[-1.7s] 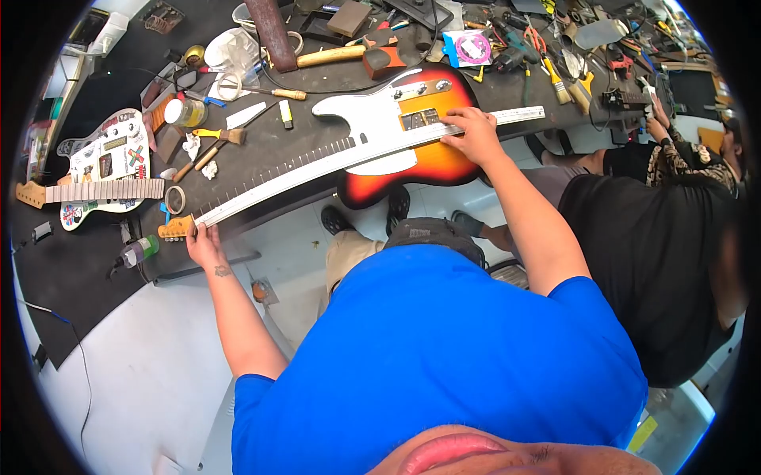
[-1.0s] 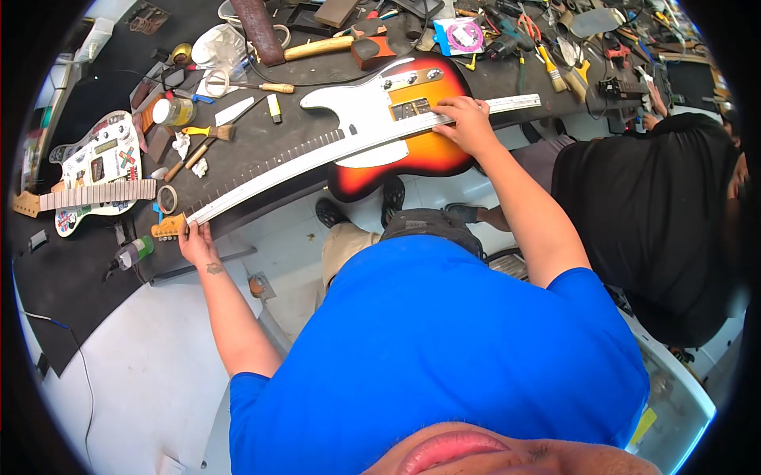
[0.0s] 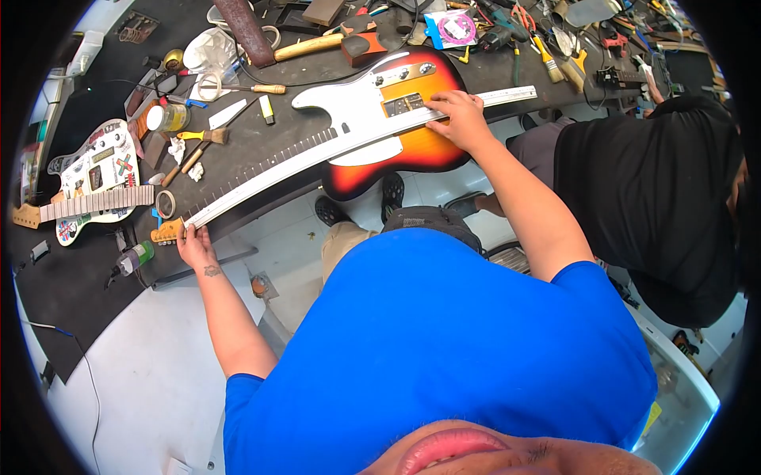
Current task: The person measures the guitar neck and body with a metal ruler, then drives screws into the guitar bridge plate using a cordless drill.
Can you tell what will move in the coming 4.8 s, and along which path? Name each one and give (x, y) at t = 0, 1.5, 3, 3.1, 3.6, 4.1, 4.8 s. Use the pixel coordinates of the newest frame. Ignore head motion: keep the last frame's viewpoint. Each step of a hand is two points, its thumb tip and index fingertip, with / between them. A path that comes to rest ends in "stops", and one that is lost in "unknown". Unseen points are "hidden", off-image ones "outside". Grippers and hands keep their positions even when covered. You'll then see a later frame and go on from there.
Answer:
long metal ruler: (344, 144) (373, 135) (364, 139) (364, 139) (364, 139) (376, 131) (380, 134)
left hand: (190, 224)/(182, 222) (396, 105)/(388, 114) (275, 220)/(272, 229) (280, 218)/(277, 228) (302, 216)/(294, 226) (406, 132)/(408, 122) (408, 120)/(410, 114)
right hand: (432, 125)/(429, 106) (429, 129)/(428, 116) (494, 118)/(495, 124) (489, 119)/(491, 124) (487, 119)/(484, 130) (473, 120)/(476, 118) (429, 128)/(427, 115)

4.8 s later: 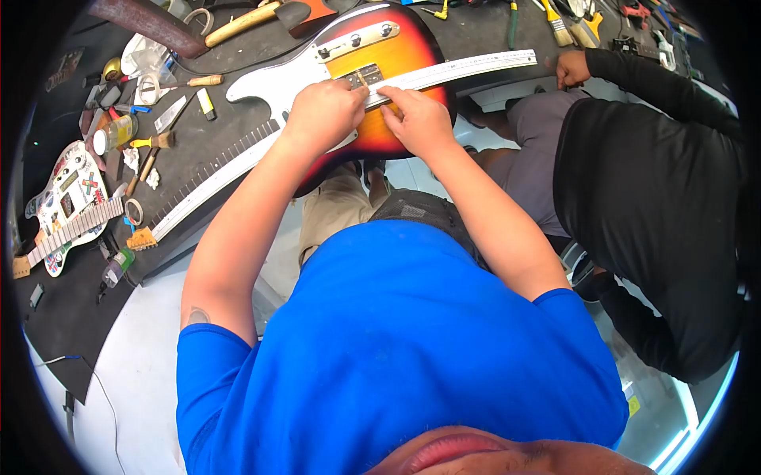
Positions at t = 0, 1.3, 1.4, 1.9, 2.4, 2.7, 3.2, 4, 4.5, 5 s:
long metal ruler: (338, 112) (336, 113) (336, 112) (334, 111) (320, 57) (298, 36) stops
teal cordless drill: outside outside outside outside outside outside outside outside outside (562, 25)
left hand: (358, 104)/(361, 95) (335, 121)/(337, 100) (335, 125)/(336, 99) (333, 123)/(337, 101) (306, 78)/(309, 56) (295, 60)/(287, 47) (367, 86)/(364, 99) stops
right hand: (387, 110)/(384, 94) (387, 111)/(383, 93) (391, 116)/(386, 97) (436, 88)/(422, 63) (418, 35)/(406, 12) (383, 3)/outside (471, 35)/(473, 21) outside outside (545, 32)/(551, 37)

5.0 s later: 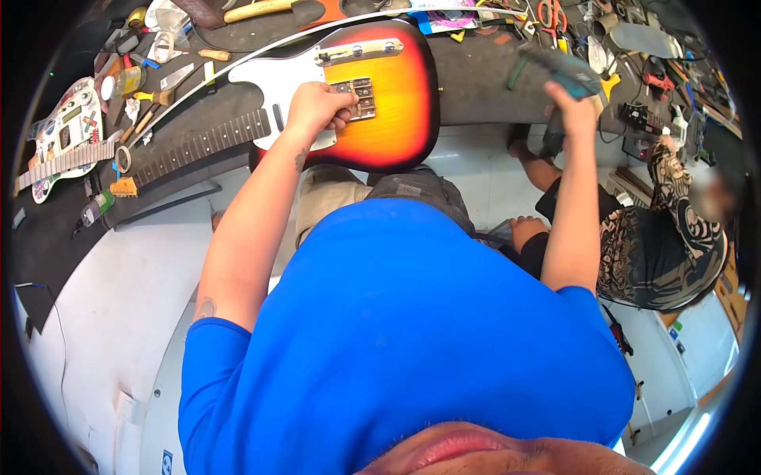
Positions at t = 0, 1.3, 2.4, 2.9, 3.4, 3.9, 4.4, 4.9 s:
teal cordless drill: (567, 81) (477, 98) (479, 98) (476, 95) (475, 96) (481, 101) (477, 107) (476, 108)
right hand: (548, 84)/(554, 90) (458, 116)/(485, 125) (462, 116)/(484, 127) (460, 115)/(482, 124) (458, 114)/(481, 125) (461, 118)/(488, 128) (457, 128)/(483, 136) (458, 128)/(479, 137)

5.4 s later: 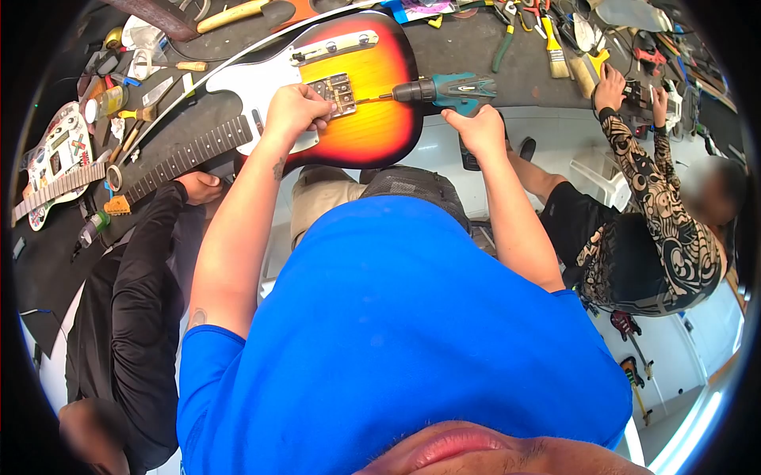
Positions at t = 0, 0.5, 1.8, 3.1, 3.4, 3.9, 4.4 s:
teal cordless drill: (459, 91) (460, 91) (457, 73) stops
left hand: (334, 105)/(324, 110) (334, 104)/(325, 109) (326, 85)/(323, 103) stops
right hand: (444, 116)/(468, 124) (445, 115)/(469, 123) (438, 94)/(469, 102) stops

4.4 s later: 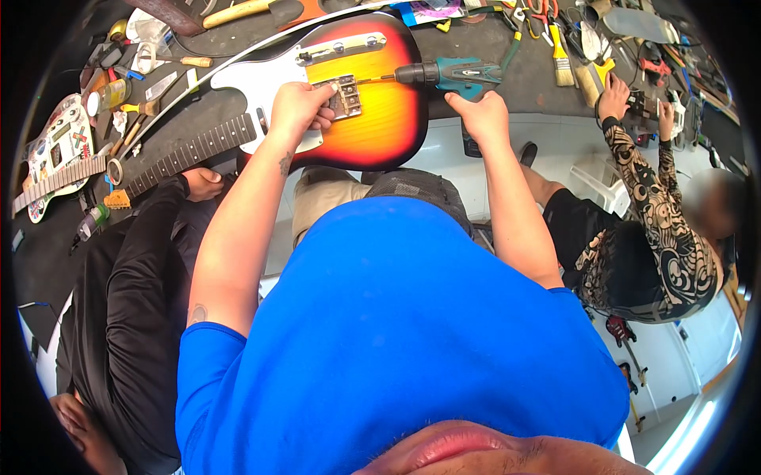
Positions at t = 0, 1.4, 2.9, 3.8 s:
teal cordless drill: (465, 77) (535, 53) (633, 85) hidden
left hand: (334, 89)/(329, 104) (323, 93)/(326, 106) (627, 99)/(623, 98) (708, 115)/(701, 117)
right hand: (449, 98)/(473, 108) (538, 46)/(528, 53) unknown

